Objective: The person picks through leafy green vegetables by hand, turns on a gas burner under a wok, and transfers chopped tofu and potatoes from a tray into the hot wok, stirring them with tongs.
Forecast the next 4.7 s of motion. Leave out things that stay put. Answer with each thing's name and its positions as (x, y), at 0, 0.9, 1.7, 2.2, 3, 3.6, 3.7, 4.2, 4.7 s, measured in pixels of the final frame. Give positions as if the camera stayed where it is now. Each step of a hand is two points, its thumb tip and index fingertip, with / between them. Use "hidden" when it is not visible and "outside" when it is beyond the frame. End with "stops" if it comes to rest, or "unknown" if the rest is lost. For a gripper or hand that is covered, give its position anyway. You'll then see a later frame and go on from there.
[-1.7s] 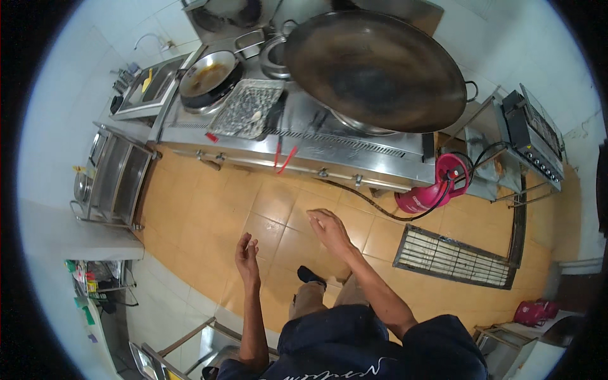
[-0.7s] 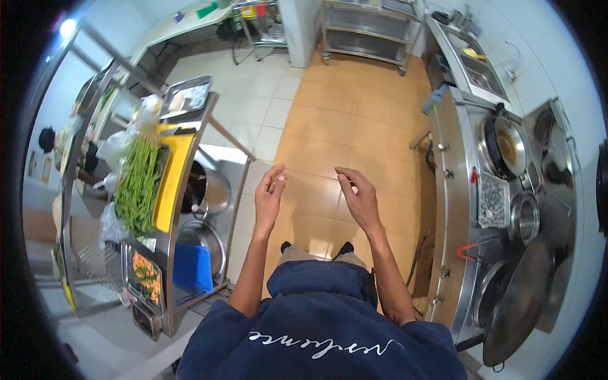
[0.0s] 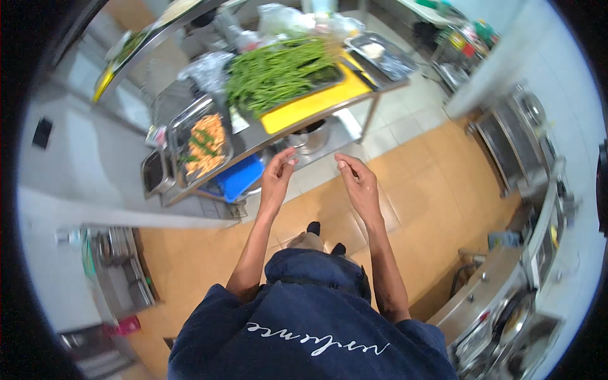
steel tray of carrot sticks and green leaves: (200, 141) (171, 143) (206, 101) (210, 97) (190, 154) (203, 169) (197, 183) (280, 316) hidden
steel tray of white and yellow chunks: hidden (154, 156) (177, 142) (190, 159) (192, 255) (226, 293) (237, 303) (346, 369) outside
left hand: (292, 162)/(292, 151) (160, 177)/(159, 177) (177, 163)/(178, 175) (193, 188)/(195, 188) (216, 292)/(216, 289) (269, 315)/(267, 314) (283, 321)/(281, 319) (390, 360)/(385, 358) (444, 372)/(440, 372)
right hand: (341, 164)/(337, 156) (191, 141)/(198, 134) (222, 91)/(227, 89) (229, 82)/(237, 80) (214, 142)/(221, 135) (227, 153)/(229, 143) (216, 170)/(213, 164) (311, 379)/outside outside

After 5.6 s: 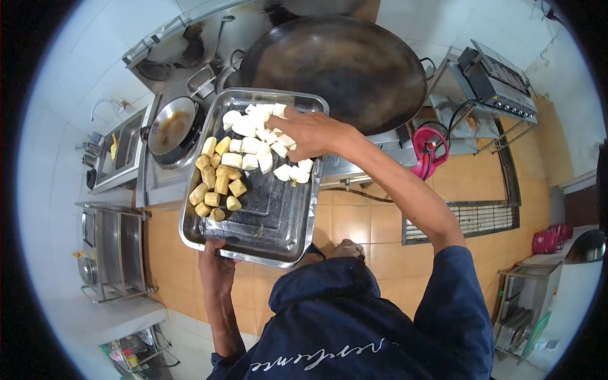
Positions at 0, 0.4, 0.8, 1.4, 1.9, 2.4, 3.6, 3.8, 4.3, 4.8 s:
steel tray of white and yellow chunks: (257, 176) (279, 132) (297, 116) (295, 118) (287, 121) (289, 121) (286, 117) (288, 114) stops
handful of white tofu chunks: hidden (310, 71) (330, 56) (367, 33) (373, 102) (366, 66) stops
handful of white tofu chunks: hidden hidden hidden hidden hidden hidden (290, 92) (290, 81) (323, 49) (368, 99)
left hand: (219, 240)/(221, 228) (247, 192)/(248, 182) (272, 175)/(271, 165) (278, 178)/(276, 169) (274, 181)/(270, 175) (277, 178)/(269, 170) (271, 179)/(270, 174) (273, 176)/(271, 170) (277, 173)/(272, 165) (277, 173)/(272, 163)
right hand: (295, 153)/(274, 129) (316, 104)/(297, 89) (326, 79)/(311, 66) (345, 50)/(338, 41) (363, 109)/(362, 101) (357, 44)/(354, 44) (297, 104)/(287, 91) (296, 91)/(287, 82) (314, 46)/(309, 43) (362, 96)/(359, 92)

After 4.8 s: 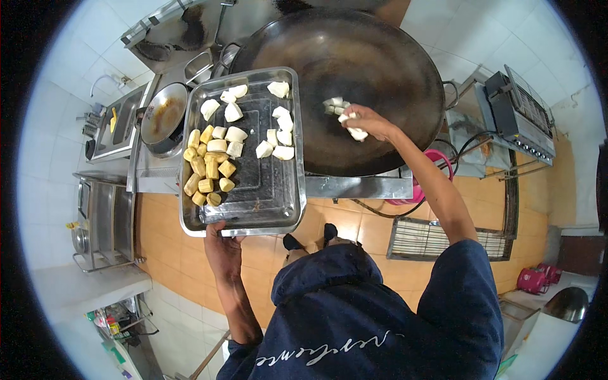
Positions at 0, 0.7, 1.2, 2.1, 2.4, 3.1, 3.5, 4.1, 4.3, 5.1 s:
steel tray of white and yellow chunks: (243, 152) (238, 160) (254, 166) (251, 163) (246, 160) (242, 157) (244, 163) stops
handful of white tofu chunks: (352, 126) (331, 116) hidden hidden hidden hidden hidden hidden hidden hidden
handful of white tofu chunks: hidden hidden (242, 113) (262, 133) (250, 116) (356, 134) (336, 121) hidden hidden hidden
handful of white tofu chunks: hidden hidden hidden hidden hidden hidden hidden (278, 142) (275, 145) (264, 125)
left hand: (220, 224)/(220, 208) (217, 232)/(218, 218) (227, 233)/(228, 220) (227, 230)/(230, 217) (222, 228)/(225, 215) (221, 229)/(222, 217) (225, 233)/(225, 218) stops
right hand: (344, 124)/(343, 116) (323, 76)/(317, 69) (236, 127)/(228, 106) (265, 144)/(253, 128) (251, 129)/(243, 114) (353, 139)/(352, 131) (317, 90)/(315, 84) (281, 153)/(273, 139) (282, 161)/(265, 145) (263, 131)/(261, 120)

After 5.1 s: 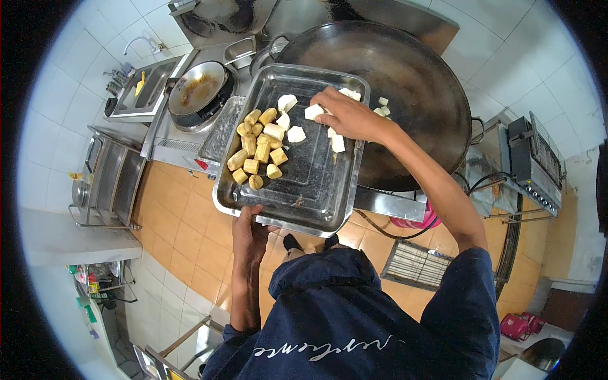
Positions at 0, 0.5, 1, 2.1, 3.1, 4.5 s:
handful of white tofu chunks: (319, 114) (339, 89) (379, 139) hidden hidden hidden
handful of white tofu chunks: hidden hidden hidden (331, 133) (397, 151) hidden
right hand: (318, 119)/(317, 109) (332, 76)/(326, 73) (369, 134)/(372, 128) (334, 148)/(322, 131) (393, 156)/(391, 150) (312, 154)/(283, 127)

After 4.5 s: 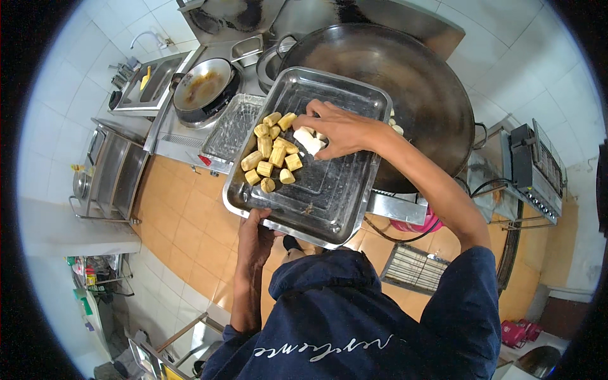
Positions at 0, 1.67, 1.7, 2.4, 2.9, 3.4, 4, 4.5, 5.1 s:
steel tray of white and yellow chunks: (309, 157) (304, 144) (303, 144) (298, 143) (298, 144) (301, 149) (302, 150) (273, 149) (266, 156)
handful of white tofu chunks: (310, 141) (310, 123) (308, 123) (412, 116) (416, 139) (411, 129) hidden hidden hidden
single white tofu chunk: hidden hidden hidden (294, 114) (292, 118) (296, 117) (337, 98) (392, 147) hidden
left hand: (264, 211)/(268, 200) (260, 200)/(263, 188) (259, 200)/(262, 188) (261, 206)/(263, 194) (262, 207)/(261, 193) (262, 208)/(262, 194) (263, 208)/(265, 198) (236, 211)/(238, 200) (232, 226)/(233, 214)
right hand: (322, 156)/(294, 128) (320, 138)/(304, 125) (320, 137)/(304, 124) (411, 126)/(405, 112) (422, 144)/(418, 129) (404, 94)/(400, 84) (339, 107)/(336, 94) (394, 152)/(393, 142) (399, 119)/(399, 120)

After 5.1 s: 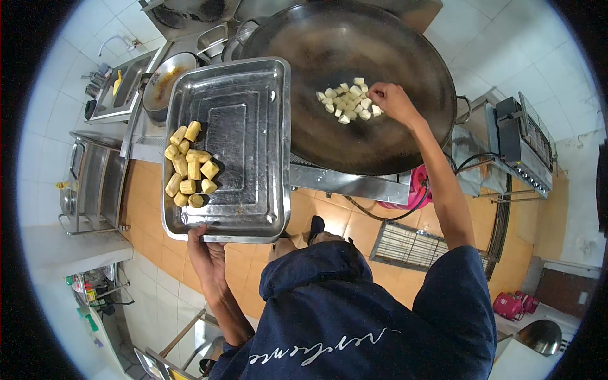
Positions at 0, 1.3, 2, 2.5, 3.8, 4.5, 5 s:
steel tray of white and yellow chunks: (227, 150) (190, 272) (175, 289) (150, 223) (140, 187) (166, 173) (169, 164)
red-handled metal tongs: hidden hidden (231, 220) (233, 178) (306, 167) (377, 100) (410, 94)
left hand: (200, 228)/(201, 215) (180, 316)/(180, 308) (180, 333)/(177, 323) (144, 275)/(145, 268) (130, 243)/(133, 234) (156, 244)/(158, 228) (159, 238)/(160, 223)
right hand: (370, 95)/(371, 96) (282, 291)/(283, 289) (259, 266)/(258, 266) (244, 189)/(256, 184) (343, 188)/(350, 168) (388, 101)/(389, 92) (423, 96)/(421, 86)

